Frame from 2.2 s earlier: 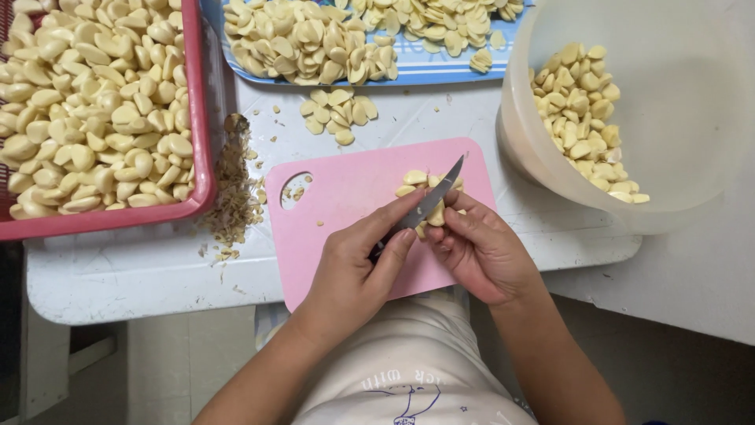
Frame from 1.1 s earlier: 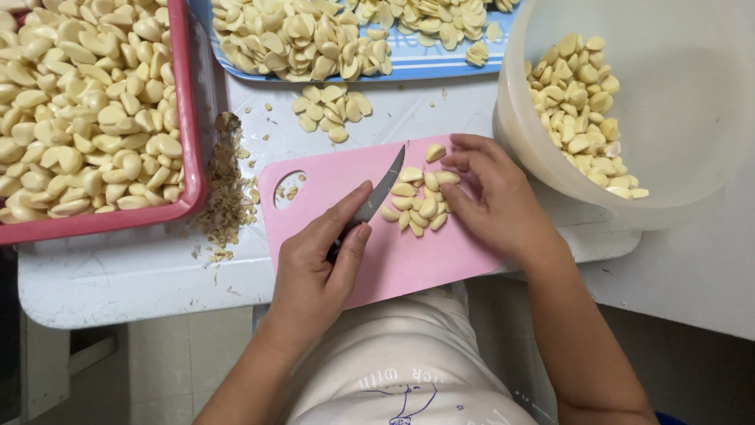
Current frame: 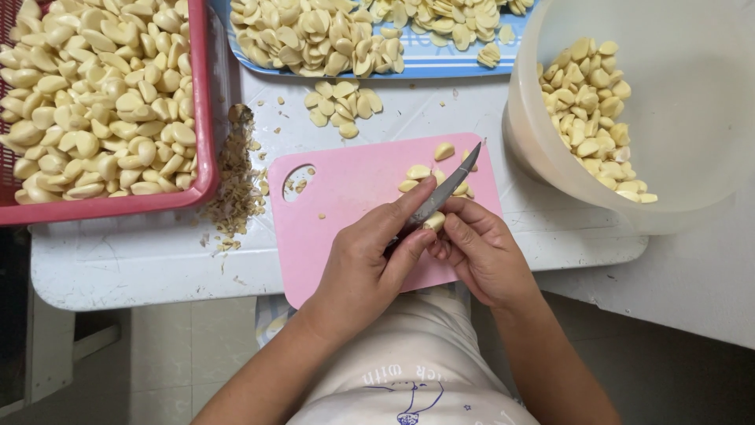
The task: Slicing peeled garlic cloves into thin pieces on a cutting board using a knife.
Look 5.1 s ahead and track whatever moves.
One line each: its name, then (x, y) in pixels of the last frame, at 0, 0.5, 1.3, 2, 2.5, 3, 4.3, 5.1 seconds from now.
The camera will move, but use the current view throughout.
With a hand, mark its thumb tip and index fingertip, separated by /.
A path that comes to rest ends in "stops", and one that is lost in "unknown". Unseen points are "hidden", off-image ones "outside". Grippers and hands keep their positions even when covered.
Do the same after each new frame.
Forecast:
small paring knife: (426, 209) (422, 209) (353, 199) (254, 198) (377, 207) (400, 210) (281, 198) (292, 208)
peeled garlic clove: (434, 221) (417, 226) (443, 180) (459, 172) (468, 167) stops
peeled garlic clove: hidden hidden hidden hidden (407, 201) (401, 223) hidden (465, 143)
left hand: (426, 236)/(430, 182) (413, 237)/(419, 192) (348, 221)/(349, 185) (242, 232)/(245, 183) (380, 230)/(373, 178) (402, 236)/(395, 185) (267, 221)/(274, 189) (291, 227)/(286, 186)
right hand: (450, 221)/(431, 205) (433, 225)/(414, 213) (453, 190)/(445, 170) (418, 183)/(406, 166) (418, 199)/(410, 183) (409, 211)/(397, 198) (468, 154)/(453, 138) (435, 216)/(433, 193)

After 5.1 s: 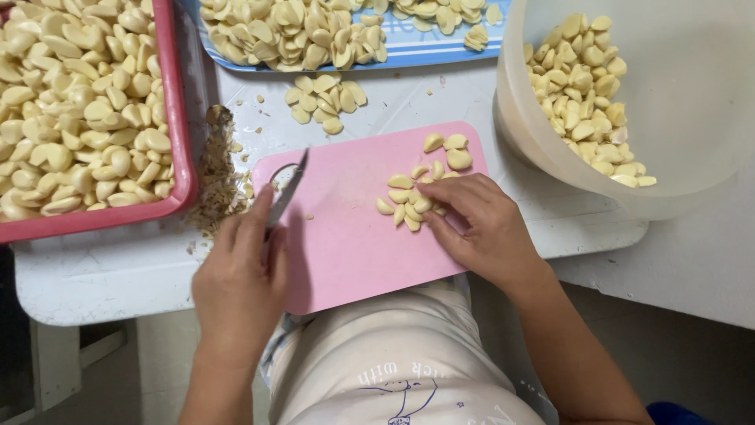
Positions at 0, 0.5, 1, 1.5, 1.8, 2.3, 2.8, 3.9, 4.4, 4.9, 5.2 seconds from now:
small paring knife: (276, 211) (399, 217) (396, 221) (406, 231) (289, 188) (265, 194) (296, 211) (288, 210) stops
peeled garlic clove: hidden (404, 230) (396, 235) (448, 191) (475, 168) hidden hidden hidden hidden hidden hidden
peeled garlic clove: hidden hidden hidden hidden hidden hidden hidden (394, 210) (412, 213) (433, 192) (444, 160)
left hand: (276, 231)/(267, 190) (394, 242)/(396, 190) (392, 244)/(391, 197) (395, 250)/(413, 210) (289, 201)/(286, 174) (262, 215)/(256, 177) (297, 227)/(286, 186) (297, 225)/(276, 184) stops
right hand: (425, 212)/(421, 189) (410, 234)/(403, 229) (405, 236)/(391, 230) (422, 222)/(409, 212) (480, 175)/(480, 160) (445, 189)/(437, 169) (402, 198)/(414, 163) (409, 201)/(389, 185) (416, 217)/(409, 199) (438, 202)/(439, 190) (457, 164)/(451, 155)

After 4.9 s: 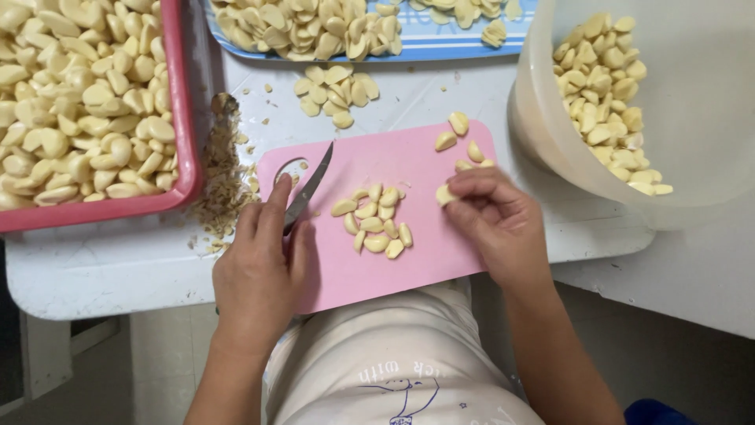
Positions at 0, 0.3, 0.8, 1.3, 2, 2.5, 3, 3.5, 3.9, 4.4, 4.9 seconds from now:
small paring knife: (296, 208) (297, 207) (296, 205) (297, 205) (297, 208) (336, 211) (376, 219) (358, 210) (286, 204) (256, 217) (266, 223)
peeled garlic clove: (446, 194) (458, 161) (447, 156) (447, 156) (447, 156) (447, 156) (447, 156) (447, 156) hidden hidden hidden
peeled garlic clove: hidden hidden hidden hidden (390, 214) (416, 219) (405, 218) (434, 193) (453, 166) (437, 173) (437, 173)
peeled garlic clove: hidden hidden hidden hidden hidden hidden hidden hidden (390, 255) (382, 236) (404, 226)
left hand: (305, 227)/(288, 181) (305, 227)/(285, 180) (304, 228)/(283, 181) (302, 228)/(283, 181) (305, 229)/(287, 183) (329, 238)/(331, 191) (391, 235)/(373, 186) (369, 228)/(361, 187) (305, 218)/(286, 182) (275, 221)/(251, 188) (273, 236)/(255, 193)
right hand: (451, 204)/(453, 192) (473, 166)/(467, 156) (396, 206)/(372, 198) (389, 213)/(373, 213) (397, 216)/(383, 206) (425, 214)/(407, 208) (415, 223)/(406, 212) (442, 201)/(439, 185) (462, 170)/(460, 152) (384, 240)/(371, 222) (415, 231)/(405, 212)

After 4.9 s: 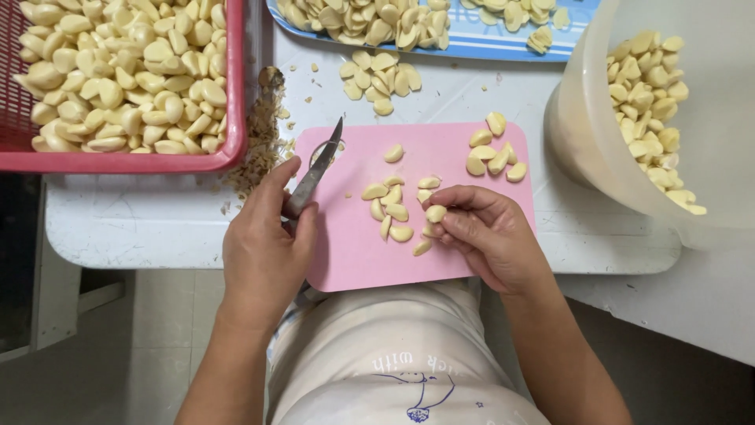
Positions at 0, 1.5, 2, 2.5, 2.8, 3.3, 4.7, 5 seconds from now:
small paring knife: (301, 195) (431, 193) (325, 174) (372, 200) (372, 195) (328, 191) (310, 189) (366, 188)
peeled garlic clove: (401, 234) hidden (400, 230) (412, 222) (452, 188) (491, 182) stops
peeled garlic clove: (374, 191) (374, 191) (374, 191) (374, 191) (374, 191) (374, 191) (366, 183) (395, 195)
left hand: (306, 209)/(295, 164) (419, 216)/(429, 173) (324, 189)/(325, 155) (363, 224)/(369, 173) (363, 221)/(368, 172) (322, 212)/(324, 164) (316, 212)/(307, 160) (367, 215)/(359, 158)
right hand: (444, 221)/(436, 201) (435, 212)/(424, 193) (401, 243)/(402, 221) (420, 219)/(406, 225) (459, 195)/(452, 185) (453, 235)/(449, 216) (374, 183)/(355, 172) (396, 187)/(377, 166)

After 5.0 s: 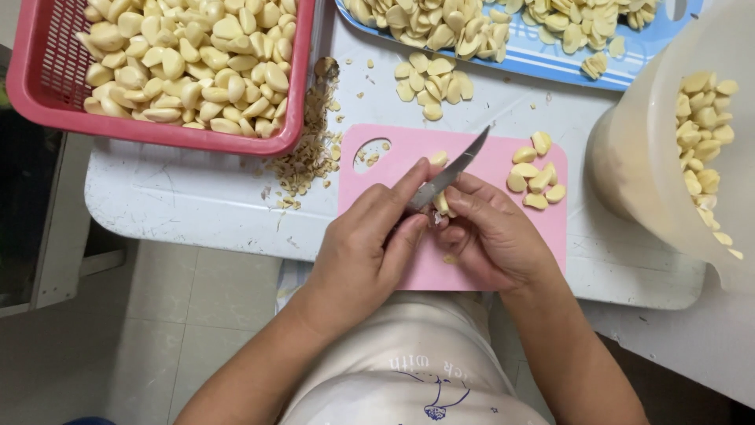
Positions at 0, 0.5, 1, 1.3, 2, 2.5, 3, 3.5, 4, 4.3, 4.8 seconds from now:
small paring knife: (426, 194) (426, 208) (431, 198) (399, 186) (347, 177) (339, 174) (416, 200) (419, 208) (427, 204) (425, 203) (347, 165)
peeled garlic clove: (441, 202) (435, 212) (435, 207) (496, 180) hidden hidden hidden hidden hidden hidden hidden
peeled garlic clove: hidden hidden hidden hidden (436, 186) (432, 189) (421, 221) (422, 222) (428, 218) (455, 196) (459, 212)
left hand: (421, 220)/(426, 163) (429, 220)/(430, 168) (427, 220)/(430, 166) (396, 207)/(395, 158) (348, 195)/(345, 149) (349, 196)/(339, 143) (410, 230)/(417, 175) (409, 232)/(420, 181) (415, 225)/(435, 185) (412, 224)/(429, 188) (321, 189)/(347, 141)
right hand: (446, 195)/(425, 170) (444, 202)/(430, 202) (446, 202)/(442, 207) (504, 187)/(499, 175) (529, 189)/(528, 160) (442, 209)/(426, 199) (430, 224)/(425, 214) (428, 229)/(420, 213) (430, 224)/(422, 210) (455, 207)/(451, 194) (436, 229)/(435, 217)

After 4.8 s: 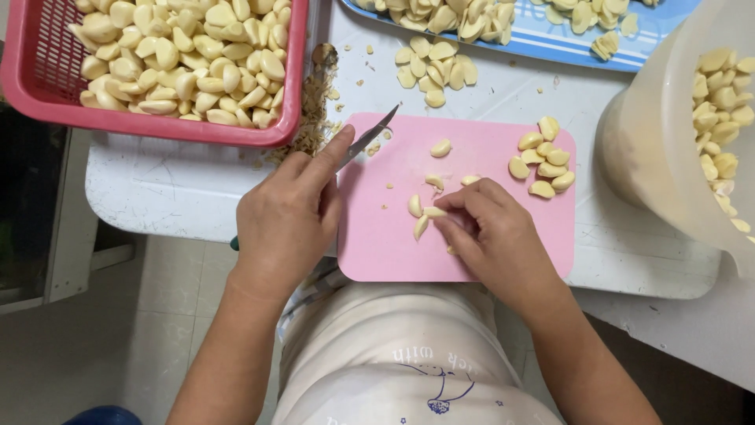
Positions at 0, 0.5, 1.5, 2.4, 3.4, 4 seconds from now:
small paring knife: (348, 155) (426, 204) (447, 217) (335, 167) (339, 174) (404, 189)
peeled garlic clove: (463, 202) (467, 217) hidden (514, 245) (510, 217) hidden
peeled garlic clove: (433, 211) (433, 220) (434, 228) hidden hidden hidden
peeled garlic clove: (457, 249) (457, 249) hidden (499, 219) (496, 209) hidden
peeled garlic clove: (467, 199) (467, 199) (467, 199) (467, 199) (472, 208) (496, 193)
left hand: (323, 180)/(348, 130) (417, 231)/(429, 176) (430, 235)/(452, 200) (327, 186)/(337, 131) (341, 190)/(342, 142) (398, 213)/(406, 160)
right hand: (440, 220)/(440, 207) (440, 220)/(440, 217) (449, 220)/(441, 221) (506, 216)/(495, 205) (471, 211)/(474, 200) (511, 179)/(498, 183)

